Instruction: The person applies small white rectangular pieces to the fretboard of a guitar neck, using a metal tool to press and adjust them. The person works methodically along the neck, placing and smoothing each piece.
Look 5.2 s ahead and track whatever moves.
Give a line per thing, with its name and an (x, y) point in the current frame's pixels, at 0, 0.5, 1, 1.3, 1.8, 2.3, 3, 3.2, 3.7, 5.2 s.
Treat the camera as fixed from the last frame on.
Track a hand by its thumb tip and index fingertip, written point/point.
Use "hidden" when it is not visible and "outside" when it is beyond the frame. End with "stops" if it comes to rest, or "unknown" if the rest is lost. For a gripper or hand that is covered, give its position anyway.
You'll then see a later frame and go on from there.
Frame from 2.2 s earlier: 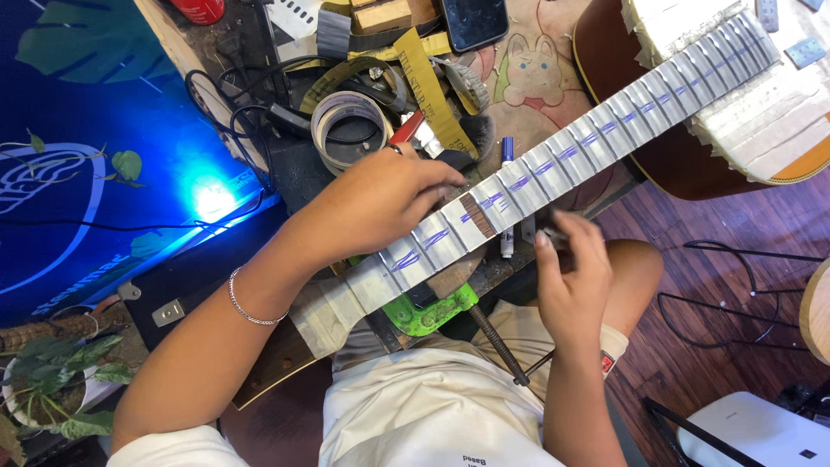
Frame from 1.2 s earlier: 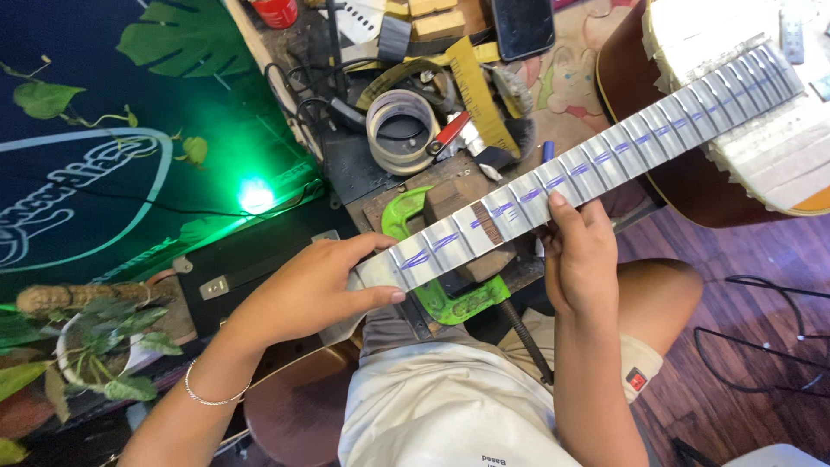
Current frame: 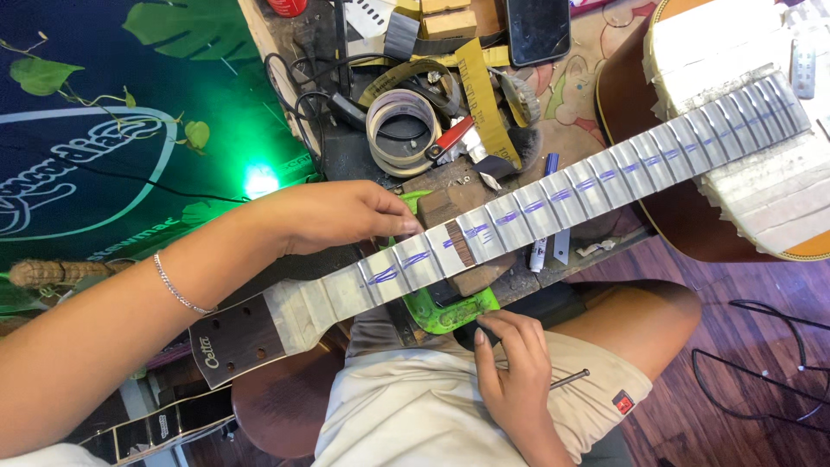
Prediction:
left hand: (418, 228)/(417, 248) (422, 240)/(408, 252) (419, 222)/(417, 243) (415, 230)/(394, 242) (418, 237)/(398, 249) (418, 231)/(401, 243) (402, 221)/(393, 236) (407, 213)/(411, 231) (416, 235)/(392, 242) (427, 238)/(416, 251)

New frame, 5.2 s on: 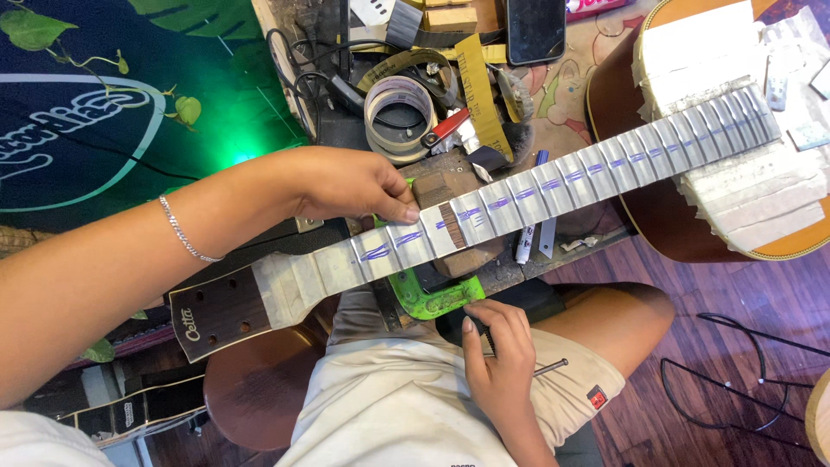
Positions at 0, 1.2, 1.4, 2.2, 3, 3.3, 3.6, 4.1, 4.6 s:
left hand: (417, 219)/(405, 231) (414, 210)/(402, 221) (411, 205)/(393, 217) (406, 207)/(404, 222) (399, 182)/(389, 199) (394, 216)/(402, 173) (396, 213)/(396, 164) (394, 209)/(387, 172) (395, 212)/(383, 176)
right hand: (471, 322)/(467, 313) (472, 322)/(469, 312) (474, 323)/(470, 313) (473, 323)/(470, 313) (482, 305)/(479, 290) (427, 219)/(416, 206) (422, 212)/(423, 201) (406, 214)/(413, 209) (410, 214)/(413, 203)

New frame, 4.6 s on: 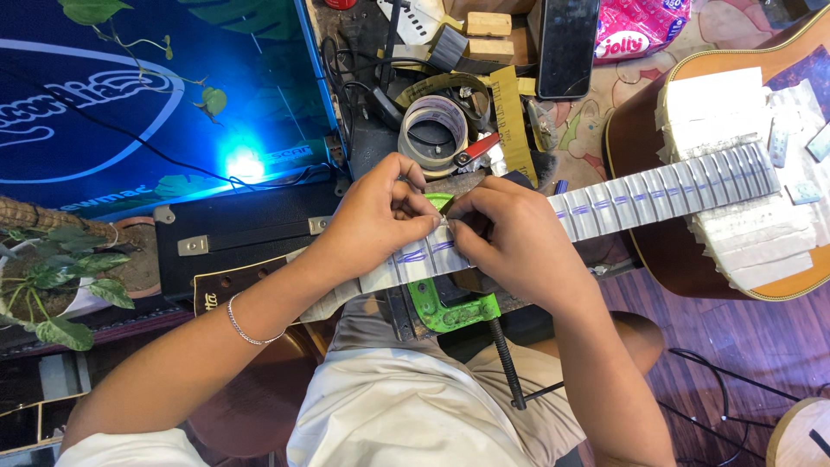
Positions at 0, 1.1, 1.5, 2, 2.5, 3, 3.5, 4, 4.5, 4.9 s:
narrow white masking tape strip: (444, 224) (448, 223) (452, 228) (469, 247) (478, 286) (478, 296) (487, 305) (506, 275) hidden hidden
left hand: (433, 224)/(426, 190) (430, 220)/(424, 187) (429, 219)/(425, 189) (433, 229)/(428, 193) (460, 284)/(461, 259) (458, 261)/(446, 275) (466, 260)/(463, 259) (464, 224)/(465, 225) (456, 220)/(462, 209) (441, 208)/(459, 213)
right hand: (453, 228)/(455, 218) (474, 233)/(457, 211) (474, 233)/(475, 233) (491, 249)/(492, 251) (516, 323)/(506, 309) (510, 335)/(496, 320) (516, 349)/(511, 333) (524, 277)/(540, 285) (469, 233)/(484, 245) (466, 236)/(481, 253)

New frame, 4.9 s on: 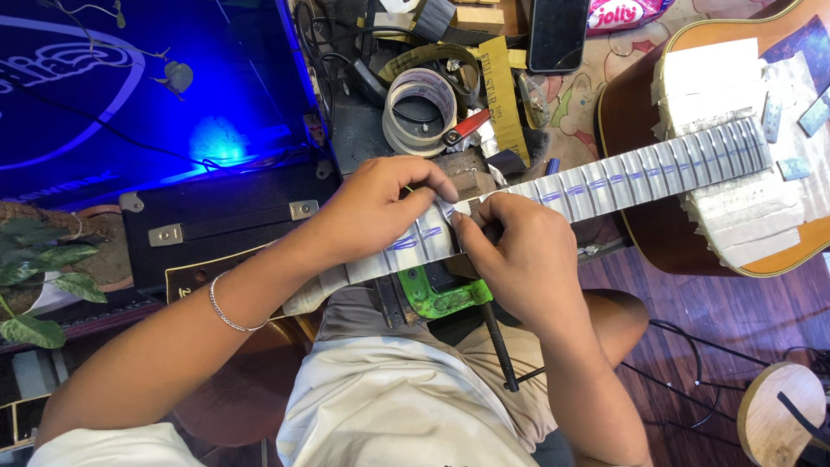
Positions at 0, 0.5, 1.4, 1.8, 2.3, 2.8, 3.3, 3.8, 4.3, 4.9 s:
torn white masking tape scrap: (446, 210) (441, 202) (438, 199) (442, 215) (435, 199) (443, 209) (450, 229) (450, 226) (446, 213) (412, 146)
left hand: (434, 190)/(453, 195) (442, 209)/(451, 195) (449, 215)/(439, 210) (440, 201)/(432, 210) (446, 218)/(436, 213) (430, 193)/(428, 165) (445, 219)/(452, 225) (453, 217)/(443, 211) (442, 212)/(430, 213) (407, 145)/(406, 144)
right hand: (461, 220)/(476, 238) (462, 217)/(483, 243) (527, 175)/(517, 207) (552, 159)/(530, 181) (561, 160)/(534, 182) (562, 165)/(535, 186) stops

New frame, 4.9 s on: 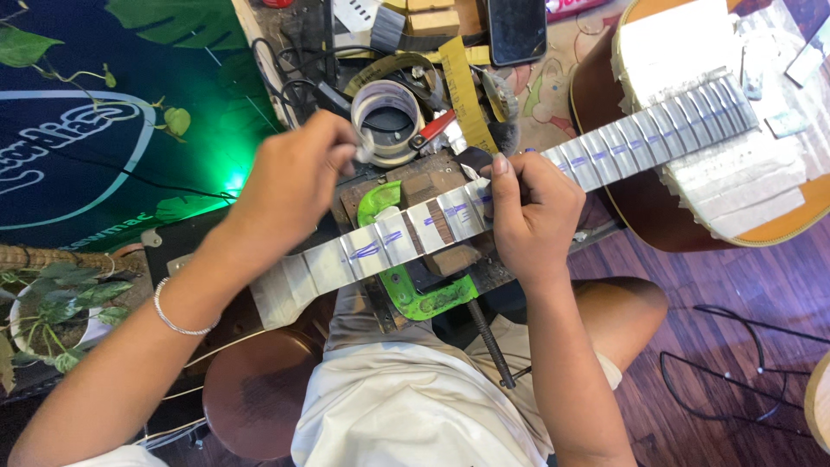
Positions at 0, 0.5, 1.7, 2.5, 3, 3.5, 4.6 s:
wide white masking tape piece: hidden (400, 254) (397, 238) (392, 231) (394, 237) (401, 264) (402, 328)
left hand: (355, 153)/(354, 152) (428, 231)/(420, 199) (388, 211)/(389, 214) (380, 212)/(381, 219) (383, 225)/(379, 233) (400, 290)/(398, 281) (394, 341)/(396, 335)
right hand: (504, 155)/(484, 175) (428, 245)/(428, 227) (435, 309)/(430, 295) (421, 313)/(418, 307) (422, 311)/(419, 306) (407, 272)/(409, 241) (418, 324)/(409, 316)

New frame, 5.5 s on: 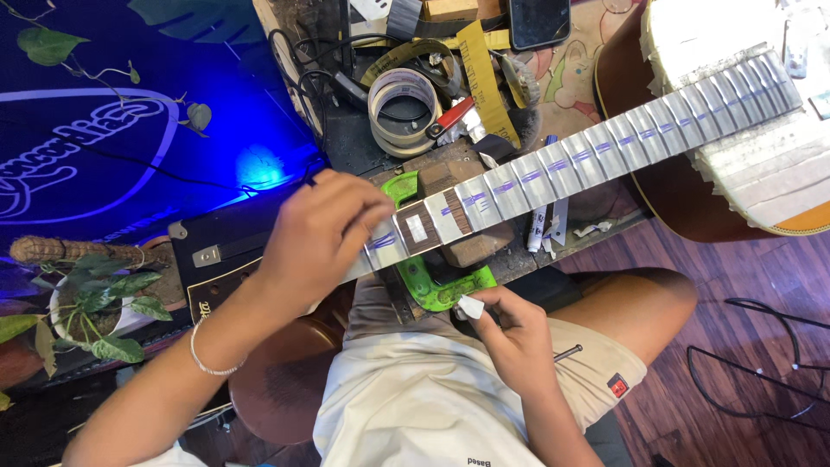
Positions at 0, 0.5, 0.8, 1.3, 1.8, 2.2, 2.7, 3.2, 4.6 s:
left hand: (389, 210)/(387, 212) (399, 221)/(389, 227) (403, 217)/(379, 214) (385, 200)/(394, 218) (406, 211)/(399, 222) (390, 198)/(401, 202) (406, 216)/(397, 198) (385, 211)/(393, 200) (394, 286)/(390, 200)

